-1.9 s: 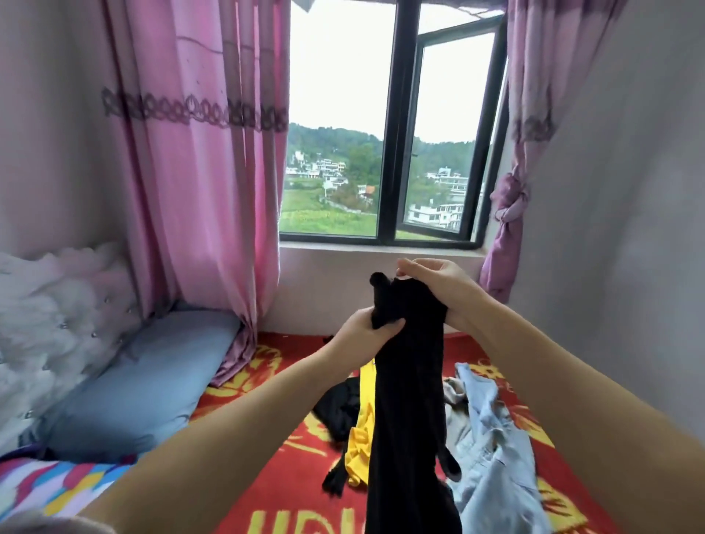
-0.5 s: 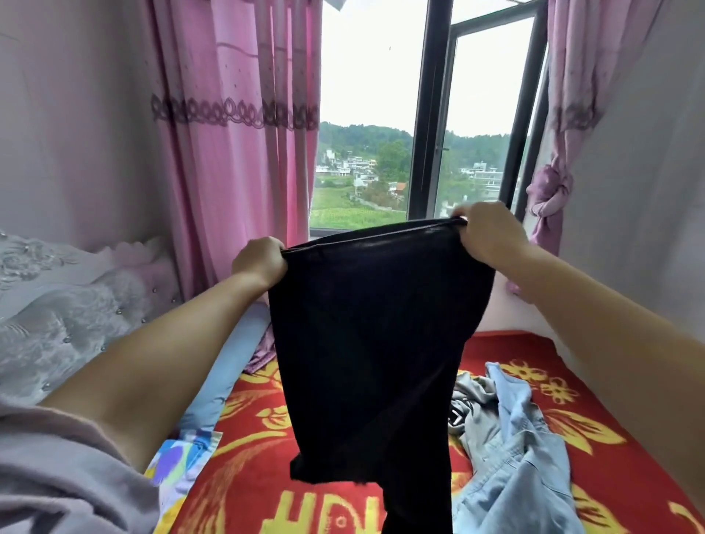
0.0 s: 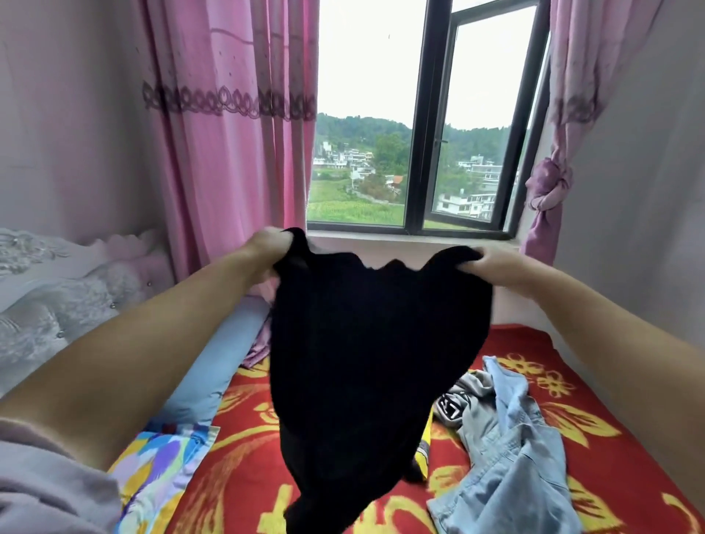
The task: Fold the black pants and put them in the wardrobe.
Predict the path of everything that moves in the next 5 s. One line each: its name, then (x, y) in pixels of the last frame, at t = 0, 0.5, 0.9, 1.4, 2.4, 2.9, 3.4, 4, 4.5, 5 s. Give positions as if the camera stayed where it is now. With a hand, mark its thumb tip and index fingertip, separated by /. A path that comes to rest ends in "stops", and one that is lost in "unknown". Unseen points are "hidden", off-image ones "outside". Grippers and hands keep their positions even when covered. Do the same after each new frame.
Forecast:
black pants: (369, 363) (342, 375) (374, 358) (357, 405) (399, 467) (370, 515) (367, 455) (347, 448) (344, 415) (336, 428)
left hand: (295, 247)/(303, 253) (368, 291)/(358, 262) (347, 338)/(342, 357) (354, 361)/(358, 338) (399, 435)/(410, 430) (372, 398)/(383, 397) (287, 348)/(295, 349) (269, 310)/(288, 316) (248, 319)/(270, 318) (259, 323)/(224, 332)
right hand: (454, 266)/(450, 271) (379, 191)/(373, 194) (495, 224)/(494, 225) (396, 297)/(388, 286) (439, 365)/(414, 362) (416, 397)/(407, 358) (437, 357)/(428, 357) (409, 359)/(397, 358) (432, 315)/(416, 313) (429, 353)/(426, 350)

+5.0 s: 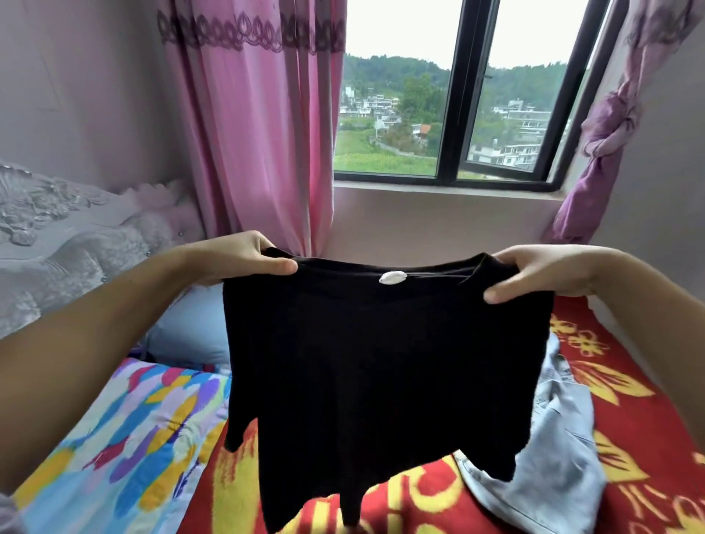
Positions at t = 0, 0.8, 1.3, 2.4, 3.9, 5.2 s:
black pants: (380, 374) (374, 366) (374, 383) (311, 337) (324, 301) (323, 486)
left hand: (300, 266)/(264, 276) (392, 250)/(403, 265) (396, 253)/(389, 258) (352, 202)/(339, 215) (268, 201)/(263, 209) outside
right hand: (483, 303)/(475, 300) (393, 285)/(383, 256) (419, 303)/(400, 284) (360, 323)/(378, 292) (417, 258)/(411, 251) (381, 495)/(382, 482)

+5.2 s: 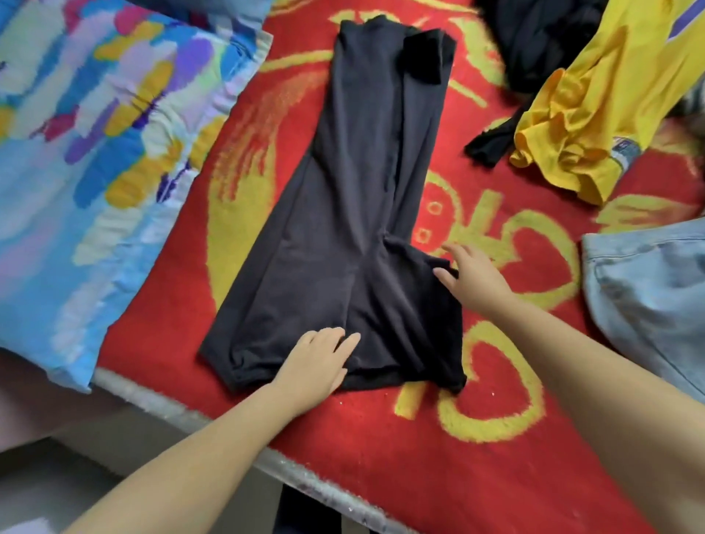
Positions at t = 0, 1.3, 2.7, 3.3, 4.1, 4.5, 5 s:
black pants: (352, 237) (363, 216) (366, 229) (352, 239) (351, 216) (347, 245) (367, 194)
left hand: (338, 384)/(349, 343) (388, 172)/(381, 184) (384, 248)/(385, 219) (394, 410)/(397, 358) (252, 307)/(232, 286) (253, 359)/(263, 367) (326, 232)/(318, 203)
right hand: (436, 270)/(443, 252) (411, 107)/(409, 101) (411, 168)/(430, 143) (433, 308)/(441, 283) (348, 396)/(316, 342) (388, 390)/(335, 376) (410, 240)/(423, 212)

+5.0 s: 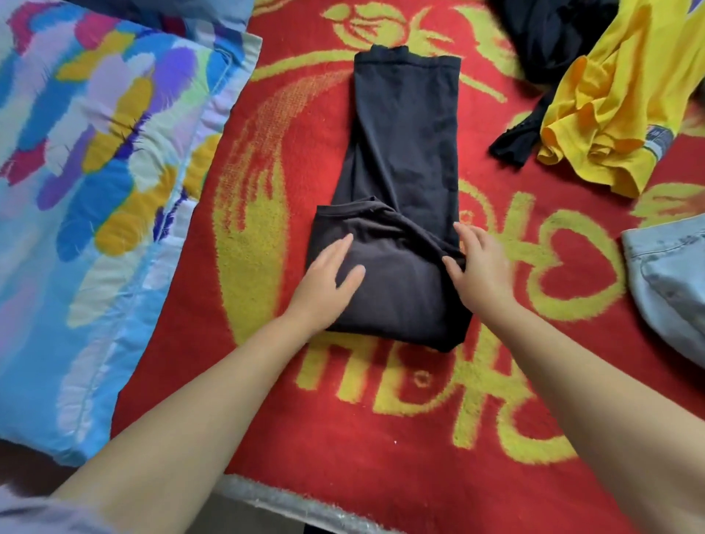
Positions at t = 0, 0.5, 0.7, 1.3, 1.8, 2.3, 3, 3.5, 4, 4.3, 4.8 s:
black pants: (397, 215) (400, 208) (404, 298) (400, 261) (403, 271) (416, 206) (449, 119) hidden hidden hidden hidden
left hand: (360, 263)/(343, 230) (333, 324)/(381, 290) (345, 376)/(357, 392) (384, 342)/(380, 286) (333, 329)/(377, 299) (389, 223)/(394, 166) (372, 146)/(426, 70) unknown
right hand: (446, 259)/(456, 227) (432, 331)/(392, 294) (459, 395)/(429, 401) (407, 359)/(394, 299) (465, 328)/(405, 314) (435, 230)/(424, 178) (498, 150)/(454, 68) unknown

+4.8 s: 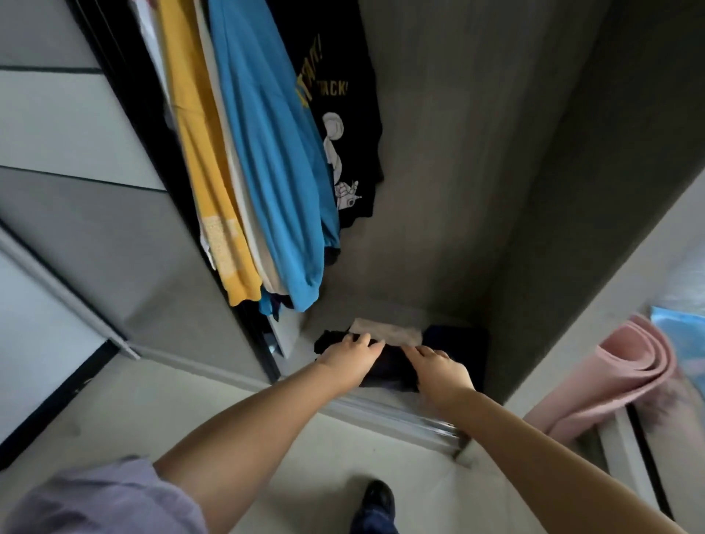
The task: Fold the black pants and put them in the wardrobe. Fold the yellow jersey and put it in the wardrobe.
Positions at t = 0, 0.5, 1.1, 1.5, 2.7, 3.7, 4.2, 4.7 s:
black pants: (388, 366) (383, 317) (382, 343) (384, 325) hidden hidden hidden hidden
left hand: (349, 362)/(381, 333) (364, 317)/(382, 301) (356, 364)/(372, 342) (372, 329)/(374, 310) (485, 315)/(480, 318) unknown
right hand: (424, 379)/(403, 338) (400, 326)/(395, 309) (382, 368)/(382, 346) (396, 336)/(398, 322) (539, 360)/(559, 363) unknown

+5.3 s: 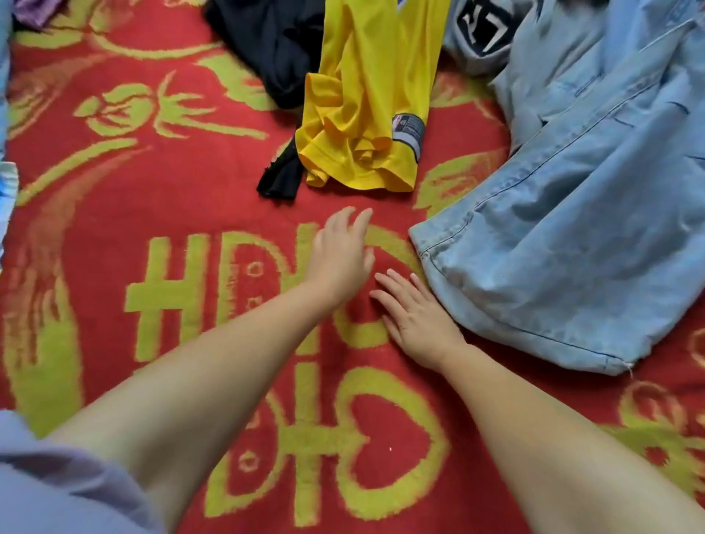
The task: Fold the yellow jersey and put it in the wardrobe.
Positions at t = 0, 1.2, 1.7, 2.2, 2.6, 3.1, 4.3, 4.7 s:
yellow basketball jersey: (369, 83) (306, 320) hidden hidden hidden hidden hidden hidden
left hand: (366, 246)/(363, 208) (334, 516)/outside unknown
right hand: (386, 316)/(375, 294) (310, 334)/(324, 335) unknown

